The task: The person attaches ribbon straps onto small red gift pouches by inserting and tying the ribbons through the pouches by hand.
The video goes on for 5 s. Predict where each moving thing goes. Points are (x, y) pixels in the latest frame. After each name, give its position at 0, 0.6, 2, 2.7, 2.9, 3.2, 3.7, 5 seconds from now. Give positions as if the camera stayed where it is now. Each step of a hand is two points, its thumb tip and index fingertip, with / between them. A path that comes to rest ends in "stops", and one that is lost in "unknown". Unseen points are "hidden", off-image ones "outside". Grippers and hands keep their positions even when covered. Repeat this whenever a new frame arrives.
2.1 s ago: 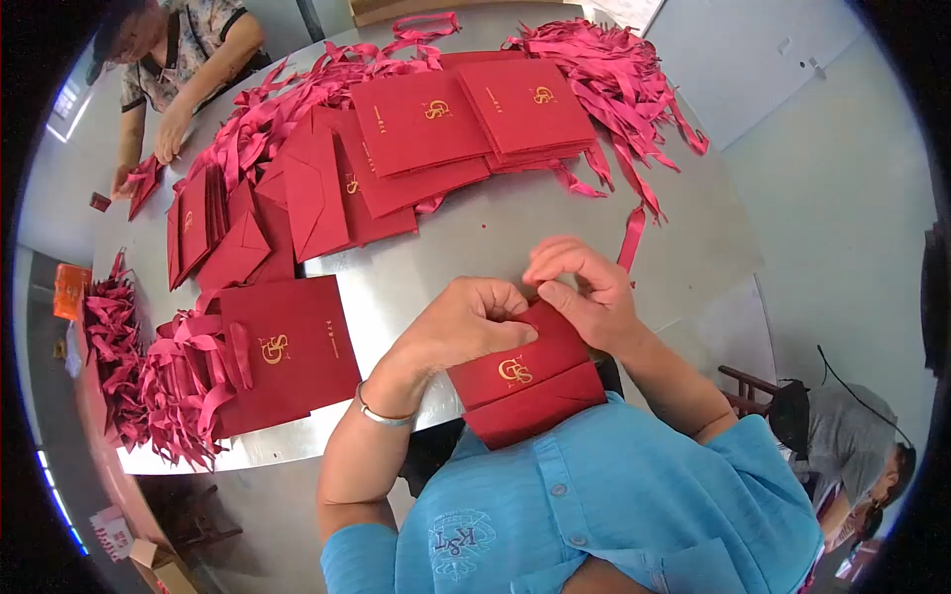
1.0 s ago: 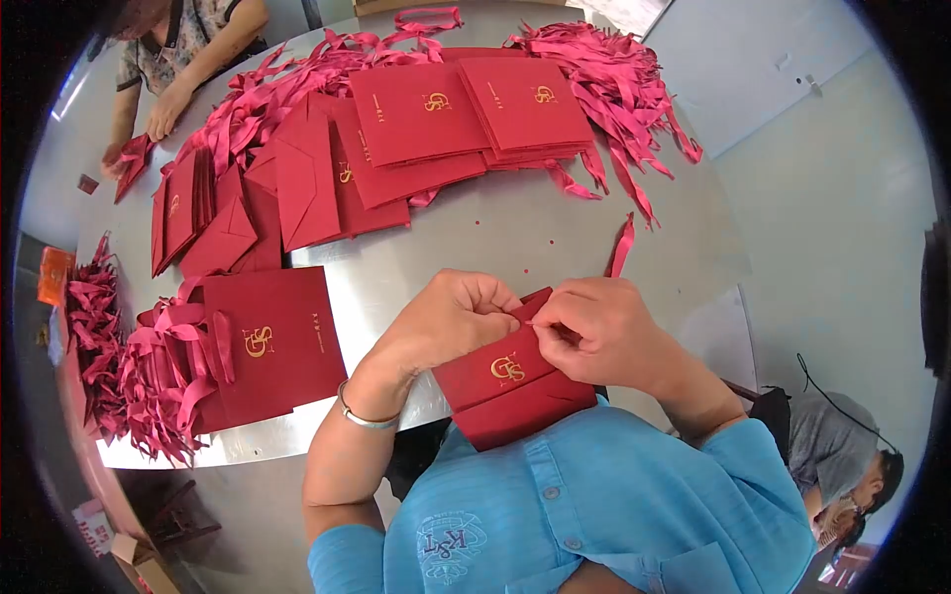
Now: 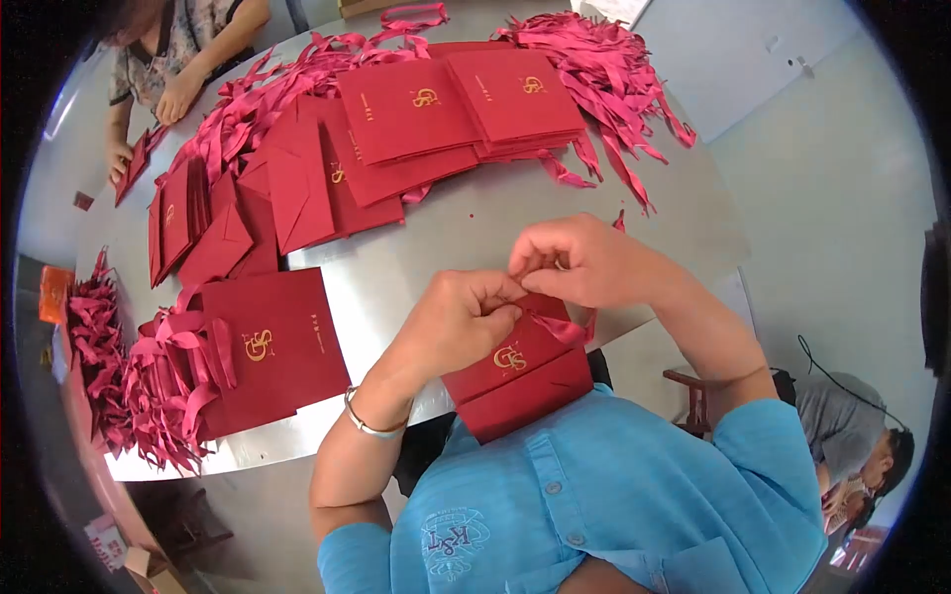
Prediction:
pink satin ribbon: (585, 330) (590, 333) (576, 285) (476, 234) (493, 257) (552, 256) (558, 235) (502, 269)
left hand: (512, 317)/(522, 309) (520, 322)/(519, 318) (501, 303)/(514, 281) (511, 299)/(525, 288) (499, 303)/(510, 294) (509, 303)/(512, 301) (505, 301)/(506, 298) (461, 319)/(478, 299)
right hand: (534, 277)/(526, 271) (534, 308)/(504, 308) (612, 265)/(612, 263) (513, 259)/(515, 256) (522, 265)/(523, 275) (579, 215)/(585, 204) (597, 163)/(622, 74) (524, 295)/(518, 288)

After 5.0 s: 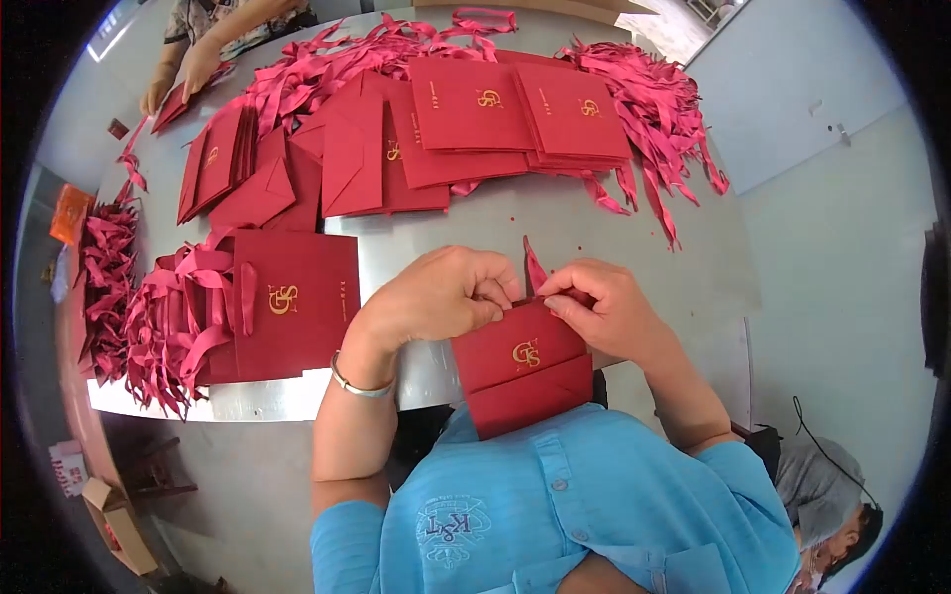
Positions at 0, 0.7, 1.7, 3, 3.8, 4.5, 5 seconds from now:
red paper gift pouch with gold logo: (525, 367) (546, 357) (554, 361) (554, 354) (548, 361) (551, 363) (569, 355)
pink satin ribbon: (536, 273) (561, 254) (555, 267) (565, 258) (569, 271) (572, 273) (581, 322)
left hand: (490, 313)/(509, 296) (497, 311)/(517, 286) (515, 321)/(532, 312) (528, 322)/(528, 315) (523, 318)/(530, 315) (526, 307)/(529, 313) (535, 316)/(544, 312)
right hand: (553, 300)/(549, 293) (555, 293)/(555, 289) (561, 297)/(560, 286) (572, 287)/(574, 281) (563, 318)/(559, 319) (539, 316)/(543, 314) (574, 277)/(557, 268)

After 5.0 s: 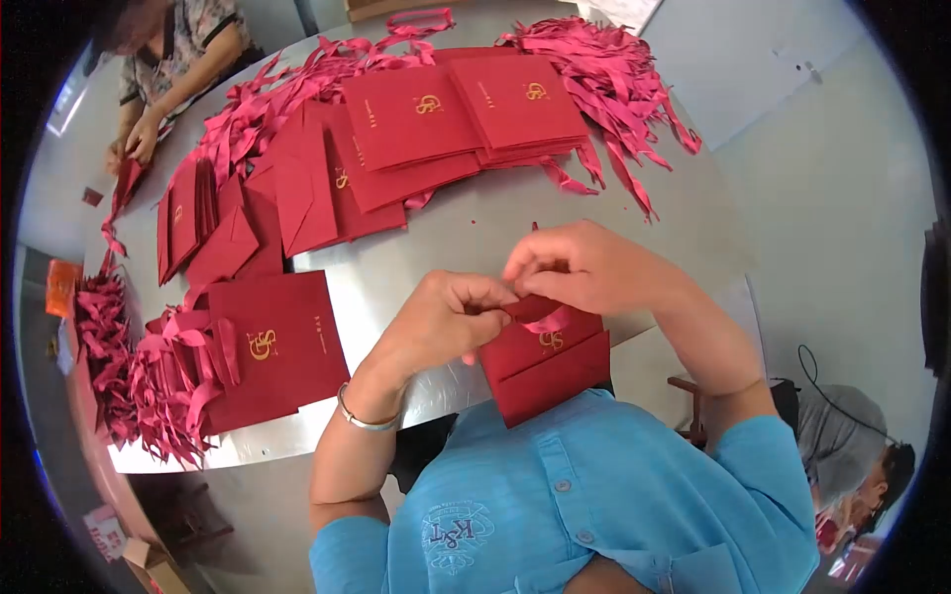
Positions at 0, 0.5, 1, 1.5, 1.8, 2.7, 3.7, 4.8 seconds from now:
red paper gift pouch with gold logo: (544, 356) (559, 350) (564, 350) (564, 346) (559, 347) (563, 353) (561, 352) (562, 344)
pink satin ribbon: (550, 321) (581, 323) (586, 295) (574, 291) (559, 288) (584, 308) (542, 343) (556, 315)
left hand: (504, 321)/(513, 315) (519, 328)/(514, 324) (519, 324)/(511, 320) (523, 321)/(527, 298) (520, 316)/(526, 295) (518, 315)/(532, 304) (523, 321)/(534, 315) (519, 320)/(529, 314)
right hand: (535, 276)/(517, 269) (534, 317)/(498, 307) (522, 288)/(504, 264) (575, 274)/(573, 260) (579, 288)/(584, 276) (607, 297)/(586, 279) (536, 290)/(516, 287) (554, 194)/(554, 197)

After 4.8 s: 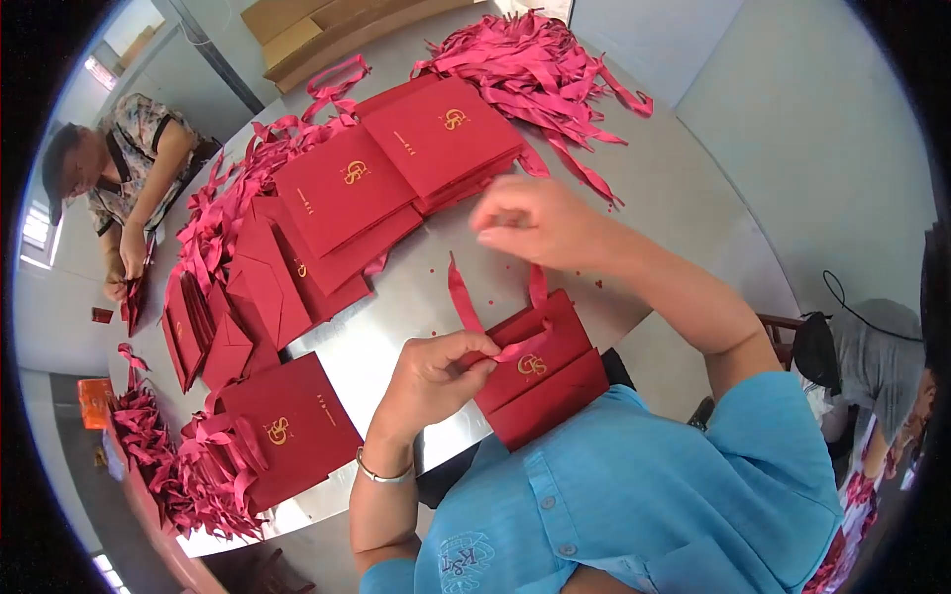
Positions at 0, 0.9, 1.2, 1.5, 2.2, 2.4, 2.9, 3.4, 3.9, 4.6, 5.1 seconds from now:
pink satin ribbon: (523, 347) (519, 331) (518, 328) (524, 332) (513, 329) (515, 328) (497, 339) (486, 339) (514, 333) stops
left hand: (489, 361)/(496, 353) (489, 362)/(492, 343) (494, 357)/(480, 338) (494, 356)/(481, 340) (480, 349)/(472, 340) (482, 352)/(472, 339) (469, 346)/(462, 333) (472, 349)/(465, 334) (471, 349)/(472, 333) (472, 353)/(473, 339) (463, 352)/(448, 348)
right hand: (485, 231)/(488, 232) (513, 272)/(524, 266) (488, 294)/(506, 287) (477, 315)/(491, 312) (522, 279)/(535, 272) (506, 283)/(521, 278) (494, 316)/(500, 306) (500, 349)/(502, 340) (527, 293)/(549, 287) (521, 284)/(536, 283) (543, 307)/(550, 288)

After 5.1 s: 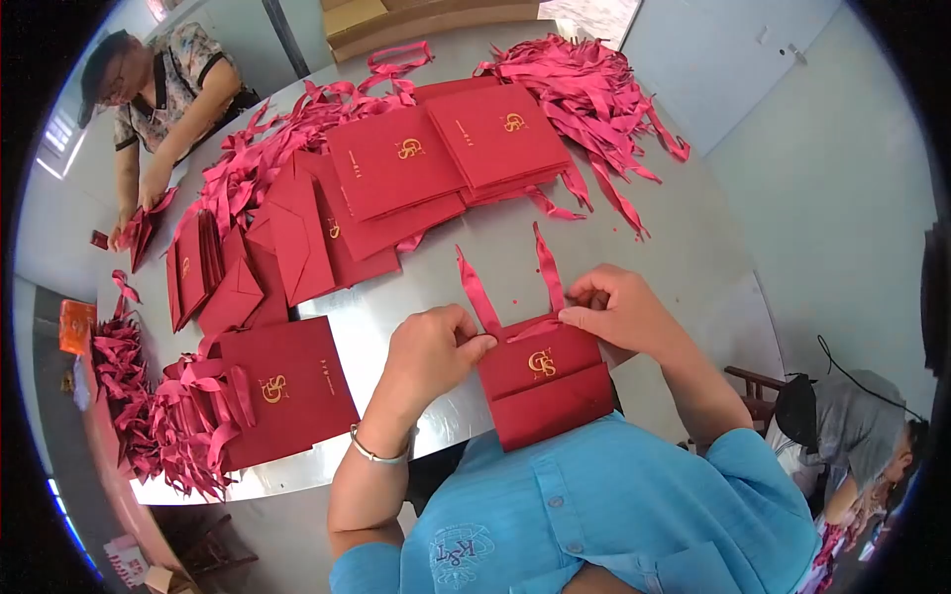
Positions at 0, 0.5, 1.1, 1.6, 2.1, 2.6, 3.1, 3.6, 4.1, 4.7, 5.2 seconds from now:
red paper gift pouch with gold logo: (544, 380) (548, 377) (515, 310) (516, 315) (503, 325) (507, 326) (504, 330) (490, 343) (490, 343) (491, 335) (498, 351)
pink satin ribbon: (535, 330) (535, 332) (420, 364) (422, 282) (427, 267) (431, 265) (419, 271) (353, 360) (366, 323) (381, 286) (446, 267)
pink satin ribbon: hidden hidden hidden hidden hidden hidden (552, 41) (419, 290) (384, 329) (518, 309) (638, 295)
left hand: (483, 343)/(468, 337) (481, 336)/(471, 335) (296, 268)/(301, 265) (463, 318)/(455, 318) (450, 312)/(439, 309) (460, 309)/(444, 309) (450, 298)/(436, 291) (429, 290)/(467, 282) (380, 272)/(391, 286) (438, 295)/(429, 285) (454, 328)/(449, 309)
right hand: (567, 314)/(575, 299) (572, 332)/(573, 309) (482, 384)/(473, 341) (510, 357)/(518, 300) (574, 194)/(579, 179) (544, 77)/(556, 73) (555, 39)/(567, 46) (456, 248)/(476, 258) (480, 335)/(485, 319) (550, 201)/(525, 205) (547, 276)/(534, 266)

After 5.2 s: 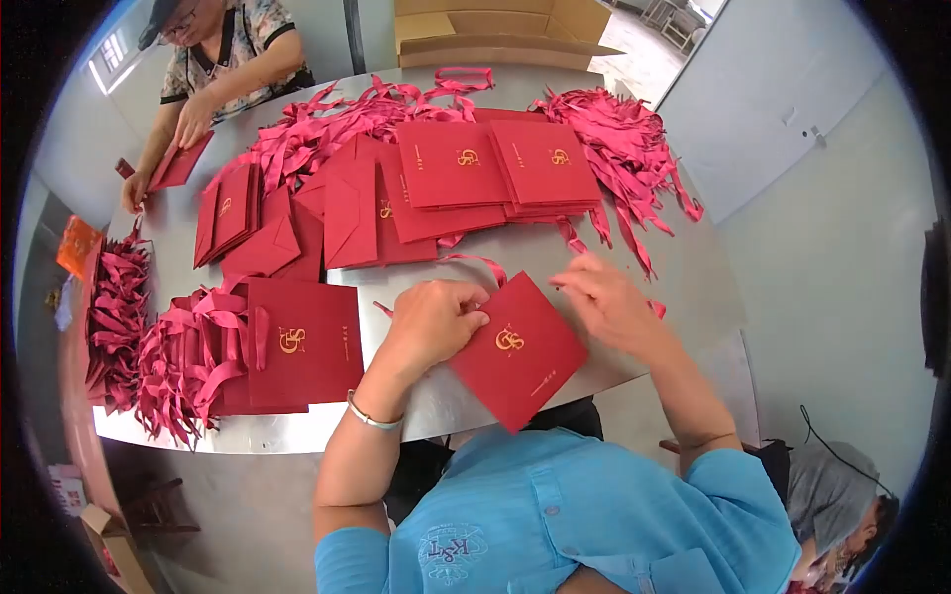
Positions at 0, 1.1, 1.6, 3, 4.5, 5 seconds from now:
red paper gift pouch with gold logo: (514, 349) (518, 387) (516, 390) (523, 382) stops
pink satin ribbon: (483, 264) (513, 288) (513, 289) (512, 286) (529, 277) (532, 276)
pink satin ribbon: (651, 304) (639, 266) stops
left hand: (482, 318)/(480, 301) (518, 340)/(505, 330) (513, 343)/(513, 335) (521, 331)/(525, 332) stops
right hand: (571, 287)/(562, 276) (542, 321)/(530, 313) (540, 330)/(533, 319) (563, 313)/(555, 297) (534, 315)/(531, 308) (530, 315)/(528, 308)

